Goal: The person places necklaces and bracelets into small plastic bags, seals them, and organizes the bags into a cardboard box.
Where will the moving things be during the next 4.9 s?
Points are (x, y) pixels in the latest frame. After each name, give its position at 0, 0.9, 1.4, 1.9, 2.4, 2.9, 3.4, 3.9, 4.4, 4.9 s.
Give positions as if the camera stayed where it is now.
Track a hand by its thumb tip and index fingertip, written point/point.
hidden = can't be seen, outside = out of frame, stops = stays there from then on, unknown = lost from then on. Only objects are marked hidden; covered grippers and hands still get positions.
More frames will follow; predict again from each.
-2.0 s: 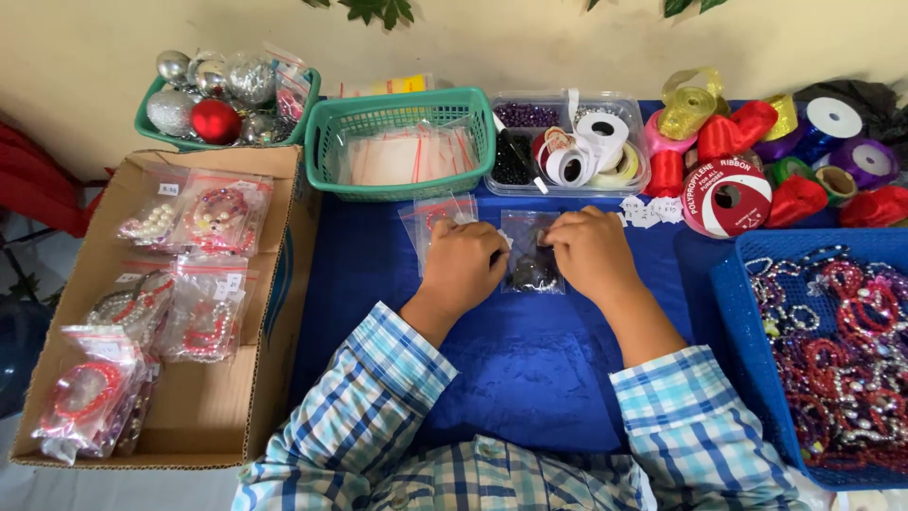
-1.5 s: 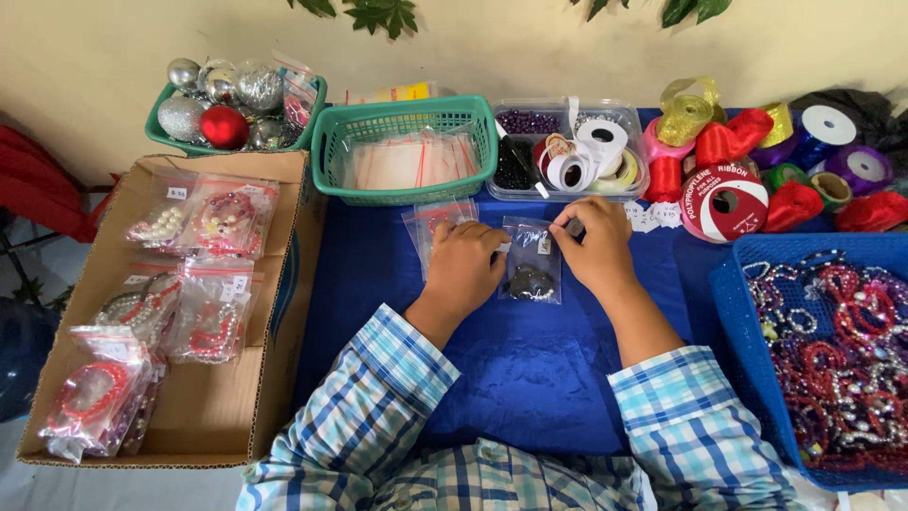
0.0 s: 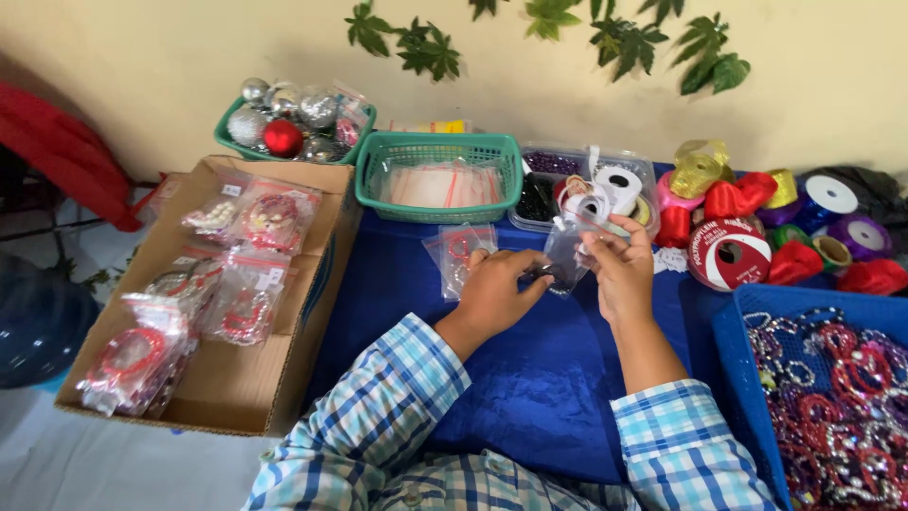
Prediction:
bag with black bracelet: (566, 254) (296, 205) (260, 305) (264, 295) (254, 296) (244, 298) stops
bag with red bracelet: (464, 254) (464, 254) (464, 254) (464, 254) (464, 254) (464, 254) (464, 254) (485, 255) (504, 264) (525, 270)
small white price label: hidden (517, 276) (517, 276) (517, 276) (517, 276) (517, 276) (517, 276) (519, 269) (549, 254) (538, 255)
left hand: (550, 281)/(547, 268) (274, 250)/(277, 245) (242, 321)/(227, 310) (274, 336)/(269, 310) (293, 305)/(274, 270) (453, 275)/(440, 247) (464, 264)/(431, 239) (474, 265)/(445, 237) (494, 269)/(461, 230) (525, 260)/(514, 250)
right hand: (590, 237)/(610, 218) (615, 229)/(612, 230) (612, 231)/(611, 232) (611, 231)/(610, 232) (583, 240)/(587, 239) (574, 246)/(579, 250) (625, 224)/(625, 232) (524, 281)/(520, 257) (551, 253)/(554, 247) (546, 257)/(552, 252)

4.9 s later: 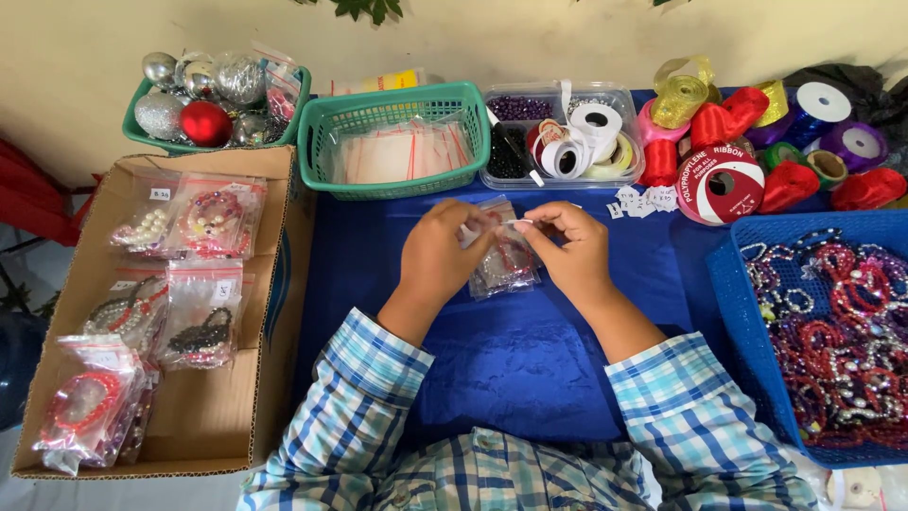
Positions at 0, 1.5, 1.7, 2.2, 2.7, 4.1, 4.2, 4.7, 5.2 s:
bag with red bracelet: (501, 244) (501, 244) (496, 243) (492, 241) (504, 226) (508, 213) (506, 210) (500, 174) (202, 265)
small white price label: (512, 224) (517, 220) (511, 227) (516, 220) (522, 214) (527, 211) (525, 209) (521, 188) (227, 264)
left hand: (497, 233)/(484, 222) (430, 227)/(428, 218) (435, 230)/(424, 217) (475, 234)/(460, 198) (477, 213)/(476, 189) (505, 233)/(492, 209) (504, 228)/(493, 209) (490, 205)/(480, 172) (185, 297)/(179, 276)
right hand: (521, 225)/(527, 219) (522, 228)/(520, 221) (530, 240)/(515, 233) (527, 235)/(512, 231) (523, 218)/(522, 198) (539, 206)/(531, 200) (550, 200)/(533, 188) (568, 188)/(556, 192) (555, 198)/(548, 202)

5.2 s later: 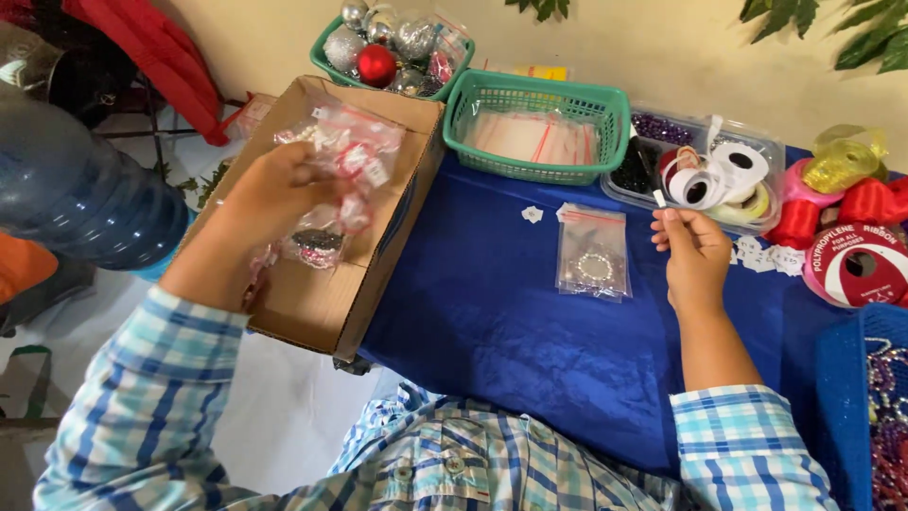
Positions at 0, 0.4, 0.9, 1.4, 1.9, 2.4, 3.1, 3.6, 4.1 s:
bag with red bracelet: (355, 168) (327, 208) stops
small white price label: (375, 172) (344, 208) (335, 221) stops
small white price label: (532, 214) (532, 214) (532, 214) (532, 214) hidden hidden (609, 222) stops
left hand: (340, 185)/(338, 169) (307, 229)/(299, 206) (311, 228)/(296, 199) (390, 211)/(379, 192) (536, 203)/(538, 195) (527, 203)/(528, 201) (606, 229)/(608, 206) stops
right hand: (669, 212)/(659, 214) (667, 213)/(657, 213) (662, 214)/(655, 214) (660, 218)/(654, 217) (656, 219)/(652, 219) (652, 220)/(648, 218) (623, 235)/(624, 220) stops

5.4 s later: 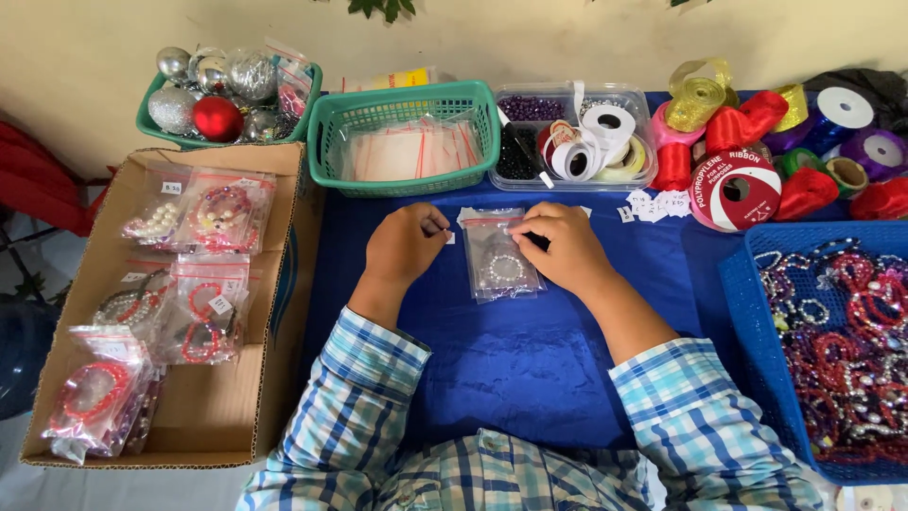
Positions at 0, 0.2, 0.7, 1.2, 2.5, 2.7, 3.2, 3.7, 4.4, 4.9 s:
bag with silver bracelet: (502, 255) (503, 254) (501, 254) (497, 251) (496, 250) (504, 238) (518, 220) (493, 178) (188, 293) (199, 323)
small white price label: (508, 231) (510, 231) (512, 232) (510, 222) (510, 228) (526, 213) (543, 201) (518, 183) (338, 248) (213, 293)
left hand: (449, 235)/(445, 229) (458, 229)/(449, 215) (472, 229)/(464, 203) (468, 216)/(466, 207) (502, 239)/(496, 199) (497, 238)/(494, 202) (504, 243)/(508, 215) (465, 218)/(469, 190) (187, 330)/(177, 304) (192, 342)/(151, 278)
right hand: (516, 240)/(512, 232) (524, 242)/(515, 241) (535, 230)/(518, 222) (527, 222)/(529, 197) (517, 231)/(513, 234) (535, 217)/(532, 218) (551, 203)/(546, 201) (567, 200)/(566, 184) (560, 205)/(560, 192) (552, 210)/(554, 194)

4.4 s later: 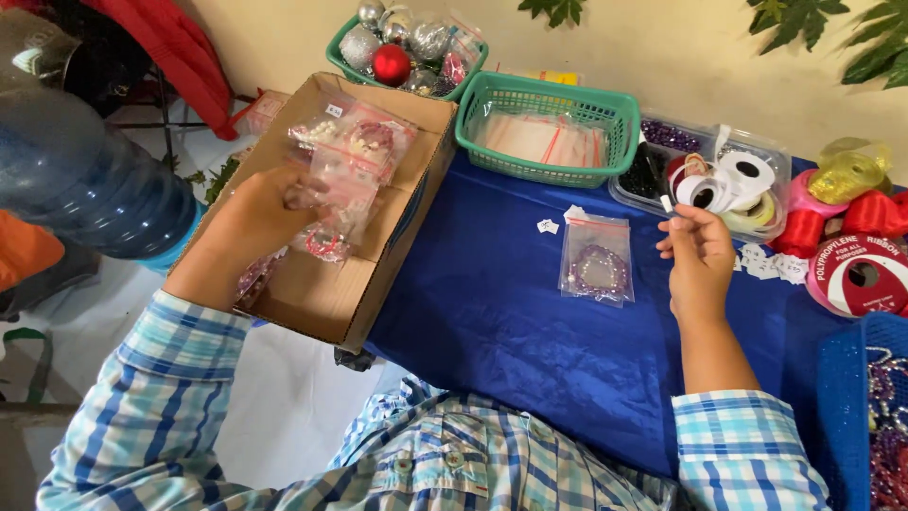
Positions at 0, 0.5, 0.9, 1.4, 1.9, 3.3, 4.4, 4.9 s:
bag with silver bracelet: (340, 185) (339, 212) stops
small white price label: (462, 191) (345, 194) stops
small white price label: (548, 226) (548, 226) (548, 226) (548, 226) hidden (616, 233) stops
left hand: (327, 215)/(325, 193) (317, 231)/(309, 166) (325, 213)/(328, 214) (530, 223)/(530, 214) (558, 213)/(557, 210) (609, 230)/(609, 213) (611, 231)/(612, 211) (614, 230)/(620, 209)
right hand: (676, 221)/(679, 210) (666, 223)/(672, 210) (662, 226)/(666, 212) (653, 229)/(657, 219) (643, 231)/(645, 223) (621, 243)/(630, 223) (632, 239)/(641, 217) (627, 240)/(632, 230)

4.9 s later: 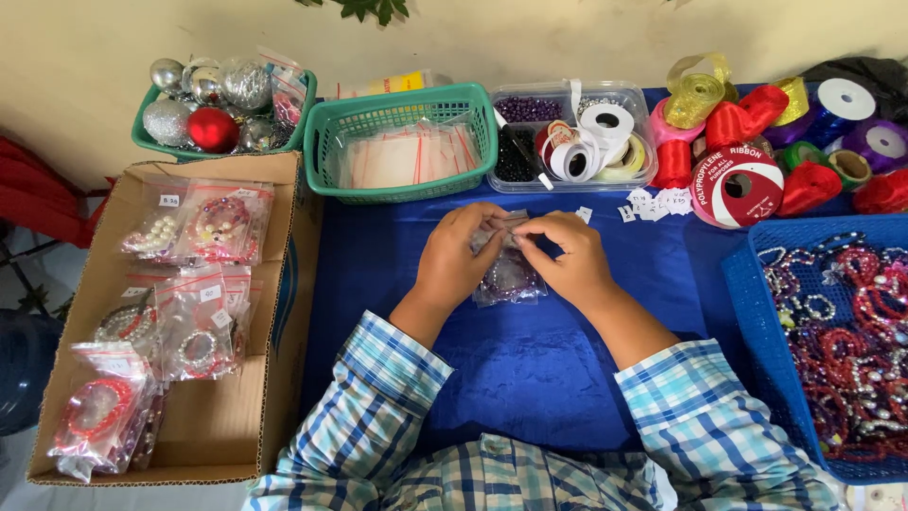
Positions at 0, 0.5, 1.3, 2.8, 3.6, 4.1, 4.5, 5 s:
left hand: (502, 236)/(500, 214) (509, 234)/(514, 233) (513, 239)/(515, 229) (513, 238)/(511, 230) (505, 232)/(508, 230) (506, 227)/(514, 227) stops

